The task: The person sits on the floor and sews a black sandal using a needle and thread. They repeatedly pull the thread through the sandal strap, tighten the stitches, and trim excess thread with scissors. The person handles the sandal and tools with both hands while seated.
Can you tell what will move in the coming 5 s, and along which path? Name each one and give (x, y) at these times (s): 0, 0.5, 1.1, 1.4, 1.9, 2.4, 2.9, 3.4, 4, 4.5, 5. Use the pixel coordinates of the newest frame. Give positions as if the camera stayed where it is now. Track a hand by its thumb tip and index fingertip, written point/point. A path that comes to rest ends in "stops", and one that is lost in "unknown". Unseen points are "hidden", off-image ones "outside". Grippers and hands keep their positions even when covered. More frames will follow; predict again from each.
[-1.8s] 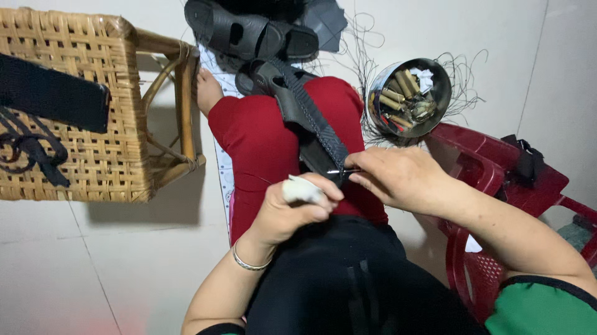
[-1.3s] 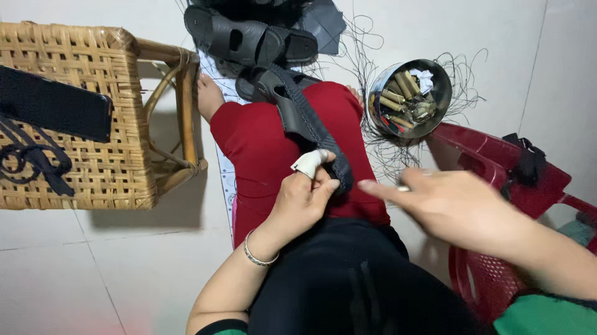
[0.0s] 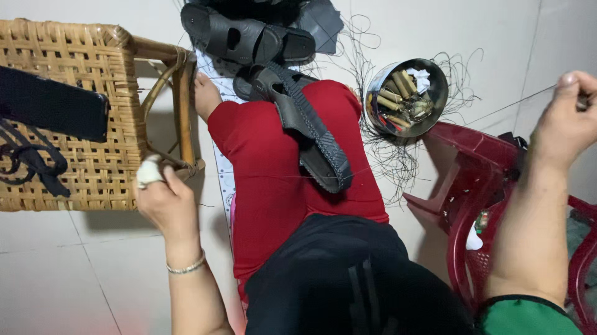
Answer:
wooden-handled sewing awl: (582, 100) (365, 182) (382, 166) (382, 158) (358, 173) (361, 172) (342, 176) (344, 175) (342, 175) (355, 174) (410, 161)
black sewing thread: (280, 177) (340, 188) (342, 171) (292, 189) (306, 184) (309, 182) (312, 180) (315, 178) (265, 190) (263, 190) (361, 168)
left hand: (171, 170)/(166, 163) (336, 222)/(345, 193) (321, 180)/(310, 181) (258, 206)/(259, 212) (304, 183)/(275, 150) (350, 187)/(324, 146) (337, 193)/(318, 167) (310, 184)/(312, 175) (327, 223)/(325, 215) (331, 199)/(323, 176) (325, 179)/(317, 150)
right hand: (565, 87)/(561, 84) (353, 186)/(348, 162) (366, 146)/(362, 176) (363, 184)/(351, 147) (367, 186)/(352, 176) (386, 180)/(361, 172) (351, 180)/(356, 176) (353, 181)/(355, 179) (352, 180)/(356, 178) (362, 181)/(351, 179) (394, 182)/(377, 153)

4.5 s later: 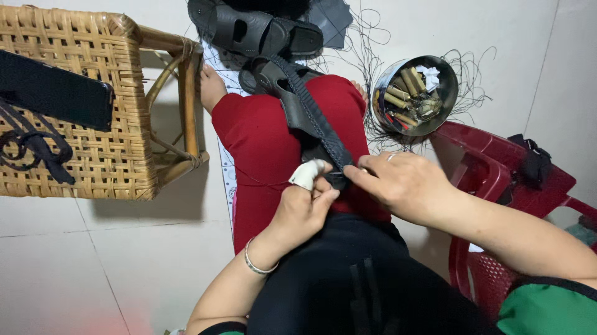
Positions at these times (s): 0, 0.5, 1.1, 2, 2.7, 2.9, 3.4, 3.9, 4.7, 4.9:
wooden-handled sewing awl: (359, 171) (416, 161) (388, 167) hidden (388, 216) (345, 209) (565, 110) (376, 200) (372, 174) (358, 178)
black sewing thread: (266, 184) (365, 166) (355, 176) (365, 190) (328, 205) (323, 204) (377, 185) (278, 180) (273, 183) (309, 185)
left hand: (334, 196)/(327, 173) (328, 175)/(321, 146) (325, 170)/(328, 155) (301, 166)/(302, 154) (313, 203)/(314, 196) (322, 220)/(323, 202) (303, 226)/(312, 227) (175, 154)/(200, 162) (169, 171)/(145, 177) (291, 180)/(253, 151)
right hand: (366, 179)/(354, 177) (398, 182)/(382, 151) (365, 162)/(364, 176) (423, 222)/(416, 237) (364, 222)/(361, 229) (340, 213)/(326, 204) (554, 105)/(563, 83) (370, 182)/(360, 209) (377, 186)/(360, 167) (370, 190)/(354, 177)

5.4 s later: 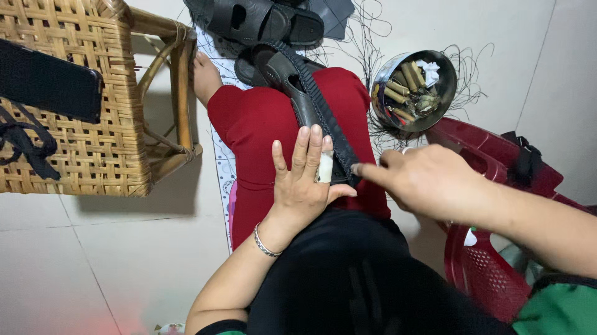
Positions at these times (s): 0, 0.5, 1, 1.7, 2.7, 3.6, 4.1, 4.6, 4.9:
black sandal with ribbed sole: (315, 114) (312, 117) (310, 113) (312, 117) (308, 121) (286, 123) stops
wooden-handled sewing awl: (366, 173) (352, 174) (354, 175) (382, 168) (578, 177) (323, 200) (323, 202) (322, 197) (316, 195)
black sewing thread: (297, 188) (283, 193) (269, 197) (360, 171) (285, 179) hidden hidden hidden hidden
left hand: (360, 193)/(331, 142) (336, 195)/(323, 177) (335, 192)/(329, 169) (336, 167)/(332, 151) (202, 183)/(214, 181) (313, 213)/(293, 223) (315, 212)/(294, 220) stops
right hand: (379, 187)/(364, 175) (360, 183)/(355, 166) (361, 184)/(351, 170) (381, 171)/(361, 151) outside/(596, 130) (335, 211)/(317, 201) (342, 215)/(318, 205) (323, 207)/(312, 201) (315, 206)/(313, 202)

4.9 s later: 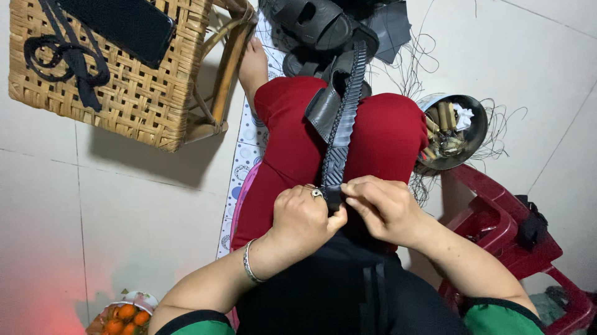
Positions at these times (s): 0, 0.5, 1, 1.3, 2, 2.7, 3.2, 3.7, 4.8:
black sandal with ribbed sole: (337, 123) (344, 128) (344, 128) (344, 128) (346, 133) (341, 128) (339, 127) (337, 127) (352, 113)
wooden-handled sewing awl: (351, 194) (367, 201) (370, 204) (371, 203) (381, 212) (386, 211) (385, 210) (383, 209) (526, 271)
black sewing thread: hidden hidden (284, 188) (289, 189) (343, 208) (364, 198) (371, 200) (364, 200) (374, 205)
left hand: (341, 211)/(318, 212) (311, 205)/(308, 200) (323, 234)/(323, 231) (341, 218)/(347, 195) (352, 223)/(343, 187) (358, 216)/(344, 157) (352, 217)/(323, 156) (356, 205)/(334, 169) (366, 205)/(368, 202)
right hand: (347, 204)/(345, 200) (357, 211)/(358, 183) (358, 216)/(360, 181) (359, 215)/(361, 183) (381, 219)/(360, 190) (389, 195)/(374, 186) (591, 227)/(583, 226) (372, 216)/(368, 213) (549, 254)/(546, 250)

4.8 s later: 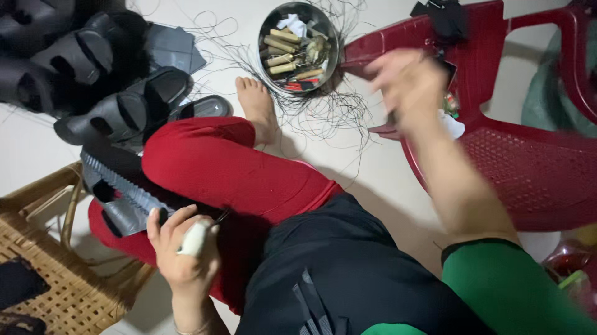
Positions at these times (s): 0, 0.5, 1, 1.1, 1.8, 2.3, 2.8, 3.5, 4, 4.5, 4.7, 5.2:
black sandal with ribbed sole: (126, 191) (68, 242) (32, 287) (30, 292) (122, 293) (220, 224) (201, 202) (217, 232) (224, 259) (183, 280) (215, 261) (214, 254)
wooden-handled sewing awl: (396, 107) (443, 86) (459, 77) (462, 75) (486, 61) hidden hidden (308, 94) (283, 161) (267, 160) hidden hidden
black sewing thread: (219, 220) hidden hidden hidden hidden (153, 187) (153, 185) (161, 205) (155, 217) (148, 233) (170, 216) (211, 184)
red and blue thread snips: (298, 86) (298, 86) (298, 86) (298, 86) (298, 86) (298, 86) (290, 83) (291, 85) (261, 153) (239, 170) (234, 175) (229, 168)
small black smartphone: (444, 73) (444, 73) (434, 70) (435, 71) (448, 86) stops
left hand: (211, 228)/(208, 226) (276, 100)/(264, 89) (270, 110)/(259, 85) (268, 103)/(258, 88) (276, 121)/(265, 86) (242, 96)/(231, 95) (161, 192)/(174, 192) (170, 207)/(184, 206) (162, 236)/(172, 235) (111, 275)/(71, 279) (198, 207)/(189, 189) (221, 193)/(219, 209)
right hand: (392, 76)/(388, 75) (434, 88)/(427, 94) (407, 79)/(419, 49) (408, 88)/(417, 53) (469, 55)/(468, 53) (285, 64)/(287, 64) (297, 86)/(299, 83) (285, 83)/(283, 75) (251, 137)/(252, 144) (249, 176)/(234, 164) (242, 183)/(231, 166) (240, 174)/(237, 158)

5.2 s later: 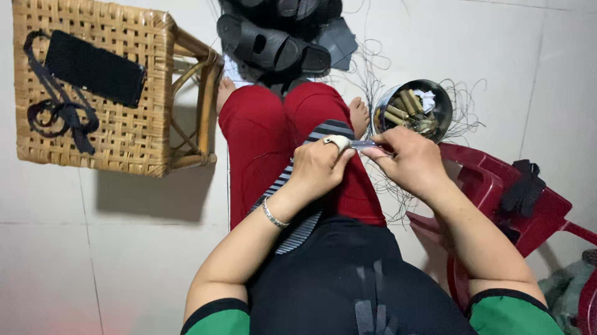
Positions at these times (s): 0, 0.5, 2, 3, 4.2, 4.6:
black sandal with ribbed sole: (306, 191) (310, 187) (305, 153) (308, 167) (308, 177) (308, 181)
wooden-handled sewing awl: hidden hidden (385, 191) (405, 188) hidden hidden
black sewing thread: (351, 144) (322, 137) hidden (374, 152) (321, 97) (342, 114)
red and blue thread snips: (368, 145) (378, 147) (377, 176) (395, 152) (380, 141) (370, 133)
left hand: (352, 156)/(334, 165) (314, 130)/(314, 130) (281, 155)/(265, 136) (359, 161)/(362, 144) (332, 108)/(335, 113) (340, 139)/(345, 110)
right hand: (367, 156)/(375, 145) (371, 151)/(375, 144) (369, 198)/(360, 191) (387, 163)/(383, 161) (401, 137)/(382, 132) (375, 137)/(381, 121)

